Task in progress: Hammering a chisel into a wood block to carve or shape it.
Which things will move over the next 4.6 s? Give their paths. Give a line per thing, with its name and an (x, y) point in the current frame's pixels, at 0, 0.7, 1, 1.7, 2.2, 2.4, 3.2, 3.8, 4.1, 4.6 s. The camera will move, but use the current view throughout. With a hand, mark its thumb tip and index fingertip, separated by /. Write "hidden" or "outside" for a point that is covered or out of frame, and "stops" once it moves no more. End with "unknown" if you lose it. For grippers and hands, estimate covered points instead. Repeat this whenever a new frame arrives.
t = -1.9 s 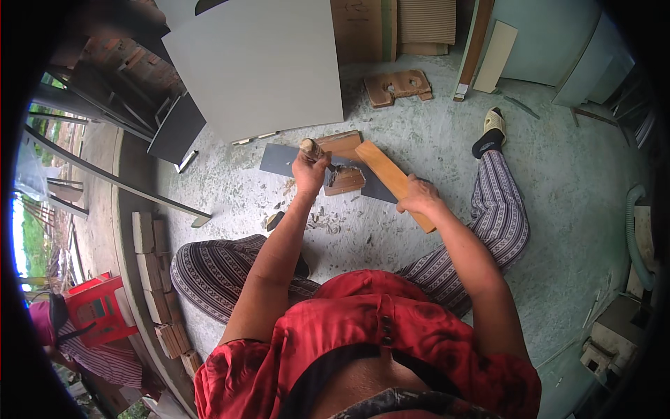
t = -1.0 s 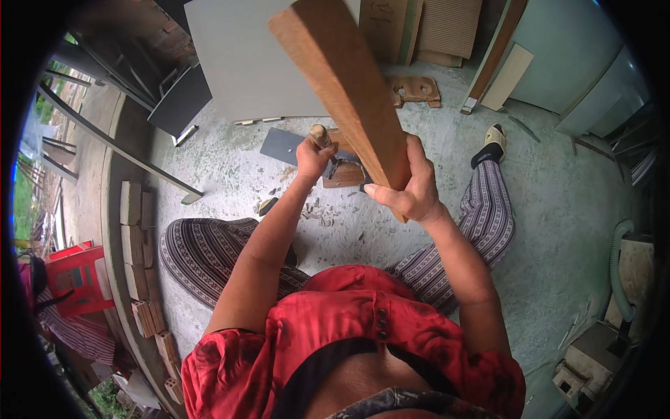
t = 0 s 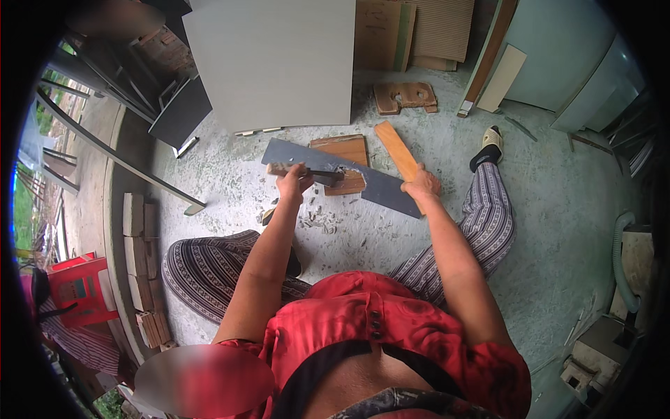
wooden-handled chisel: (298, 173) (249, 206) (240, 204) (253, 194) (248, 192) (245, 196) (230, 210) (232, 210) (233, 210) (245, 195)
gray notched board: (341, 173) (342, 164) (335, 164) (329, 200) (326, 206) (323, 205) (309, 204) (309, 202) (307, 205) (322, 203)
left hand: (302, 164)/(302, 164) (248, 212)/(261, 191) (237, 210)/(248, 190) (244, 209)/(256, 188) (236, 209)/(252, 184) (235, 214)/(251, 187) (224, 227)/(231, 203) unknown
right hand: (403, 189)/(418, 171) (376, 219)/(377, 177) (389, 215)/(380, 174) (382, 242)/(362, 204) (372, 229)/(359, 214) (368, 233)/(353, 211) (320, 217)/(321, 195) (326, 202)/(325, 197) (327, 225)/(327, 209) (362, 245)/(352, 207)

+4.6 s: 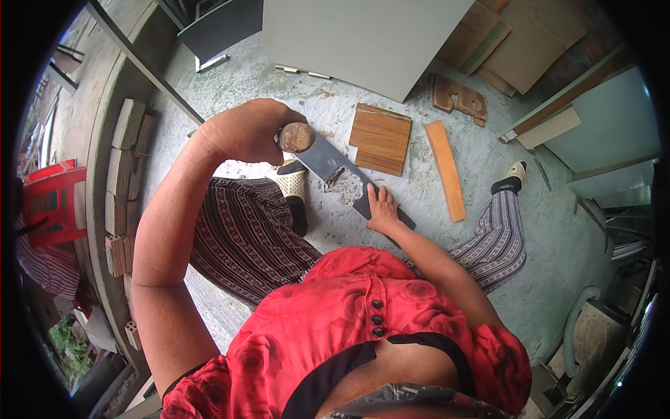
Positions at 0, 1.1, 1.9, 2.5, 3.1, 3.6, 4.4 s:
wooden-handled chisel: (295, 137) (291, 124) (289, 124) (292, 123) (337, 110) (359, 124) (371, 120)
long orange wooden club: (447, 170) (447, 170) (447, 170) (447, 170) (444, 168) (441, 163) (435, 143)
gray notched board: (351, 171) (363, 171) (372, 164) (370, 158) (374, 163) stops
left hand: (274, 162)/(299, 134) (277, 153)/(296, 131) (277, 153)/(293, 132) (280, 150)/(295, 128) (349, 138)/(350, 119) (372, 131)/(364, 119) (382, 131)/(374, 120)
right hand: (369, 225)/(372, 184) (393, 181)/(395, 186) (399, 169)/(411, 166) (350, 199)/(347, 179) (434, 196)/(460, 181) (441, 192)/(452, 183) (436, 195)/(446, 170)

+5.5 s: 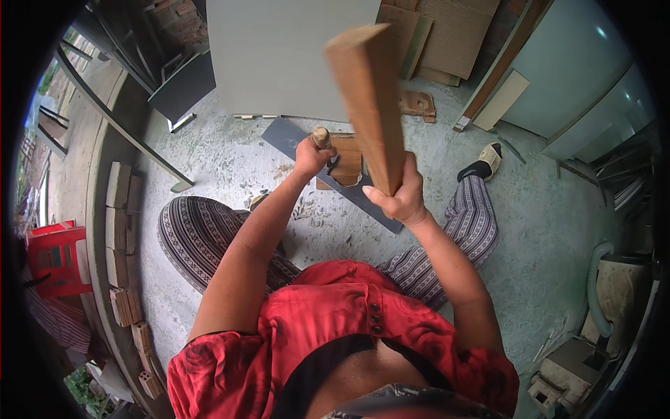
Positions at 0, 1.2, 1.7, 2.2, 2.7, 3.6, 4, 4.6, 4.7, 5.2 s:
wooden-handled chisel: (323, 144) (326, 143) (327, 144) (329, 145) (328, 140) (326, 140) (325, 141) (323, 143) (319, 144) (305, 136)
long orange wooden club: (377, 120) (360, 122) (364, 142) (359, 131) (361, 128) (357, 129) (345, 148) (378, 137) (393, 142) (403, 138)
left hand: (334, 153)/(327, 145) (336, 151)/(330, 142) (338, 150)/(332, 142) (340, 148)/(333, 142) (337, 148)/(332, 140) (335, 144)/(327, 137) (331, 144)/(327, 138) (333, 147)/(325, 145) (330, 147)/(323, 147) (318, 138)/(312, 140)
right hand: (370, 191)/(388, 158) (367, 191)/(385, 158) (372, 192)/(387, 168) (372, 191)/(389, 159) (374, 188)/(391, 156) (372, 189)/(389, 157) (369, 195)/(381, 166) (373, 182)/(390, 165) (380, 174)/(396, 166) (389, 167)/(400, 159)

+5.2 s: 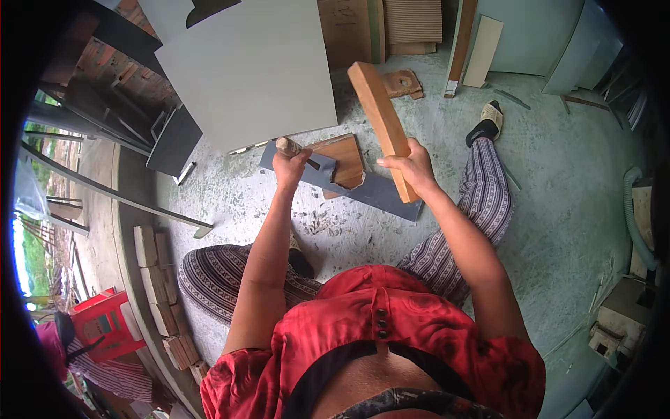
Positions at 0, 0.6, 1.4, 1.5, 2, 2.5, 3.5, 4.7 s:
wooden-handled chisel: (295, 153) (300, 161) (308, 154) (306, 158) (307, 158) (308, 157) (309, 154) (315, 153)
long orange wooden club: (386, 128) (325, 154) (333, 138) (332, 152) (326, 146) (324, 157) (323, 126) (325, 120)
left hand: (308, 151)/(303, 155) (316, 158)/(313, 154) (319, 155)/(317, 153) (320, 154)/(318, 151) (320, 153)/(319, 149) (320, 153)/(316, 147) (322, 156)/(316, 153) (327, 152)/(324, 146)
right hand: (382, 161)/(393, 148) (361, 189)/(368, 158) (360, 185)/(372, 153) (361, 188)/(372, 157) (358, 186)/(367, 156) (363, 194)/(371, 165) (358, 185)/(369, 150) (360, 185)/(372, 150)

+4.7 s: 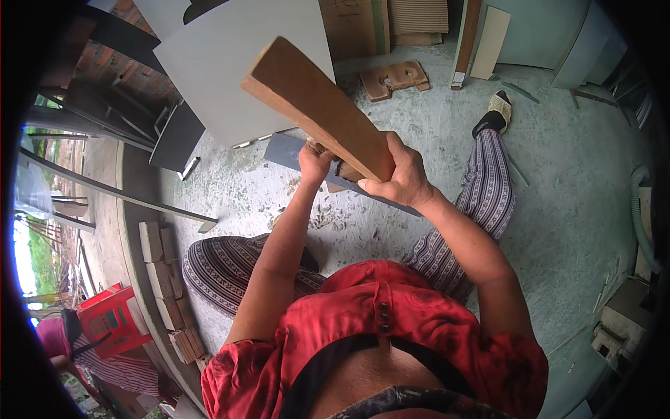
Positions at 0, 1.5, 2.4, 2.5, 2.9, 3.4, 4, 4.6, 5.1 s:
wooden-handled chisel: (317, 148) (317, 143) (316, 149) (315, 151) (311, 159) (314, 156) (304, 159) stops
long orange wooden club: (325, 115) (344, 131) (324, 127) (327, 151) (334, 135) (325, 140) (328, 149) (317, 155) (365, 134)
left hand: (329, 147)/(326, 141) (328, 145)/(324, 145) (328, 149)/(321, 143) (326, 149)/(321, 143) (323, 161)/(318, 160) (322, 155)/(316, 148) (319, 162)/(316, 157) (318, 163)/(313, 156) (321, 164)/(316, 164)
right hand: (362, 181)/(373, 145) (370, 179)/(382, 151) (364, 182)/(372, 152) (366, 186)/(373, 158) (369, 184)/(379, 153) (356, 194)/(365, 158) (367, 190)/(374, 159) (359, 198)/(364, 162) (377, 177)/(392, 155)

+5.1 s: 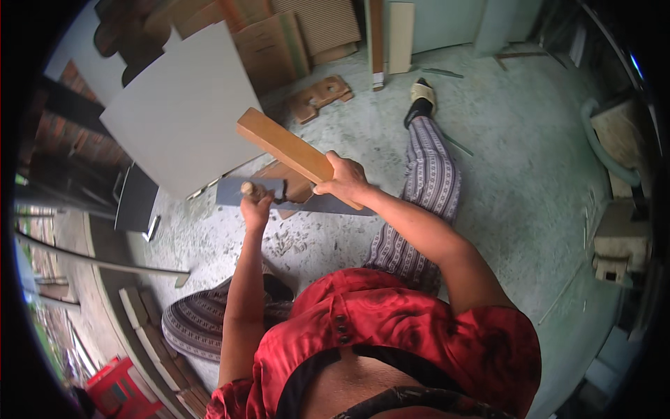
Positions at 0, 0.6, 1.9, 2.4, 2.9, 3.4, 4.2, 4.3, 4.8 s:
wooden-handled chisel: (258, 193) (219, 178) (199, 231) (202, 230) (201, 229) (206, 223) stops
long orange wooden club: (297, 154) (369, 159) stops
gray notched board: (293, 205) (293, 205) (294, 205) (293, 215) (288, 191) (314, 186) (296, 217) (294, 202) (295, 188)
left hand: (269, 193)/(264, 194) (234, 190)/(234, 167) (206, 253)/(207, 231) (207, 252)/(208, 232) (208, 252)/(206, 233) (209, 249)/(210, 229) stops
right hand: (319, 190)/(329, 167) (362, 170)/(364, 152) (340, 219)/(327, 178) (333, 221)/(335, 204) (339, 203)/(340, 192) (364, 197)/(361, 191) (352, 215)/(350, 210) (349, 207)/(347, 201) (345, 206)/(322, 194)

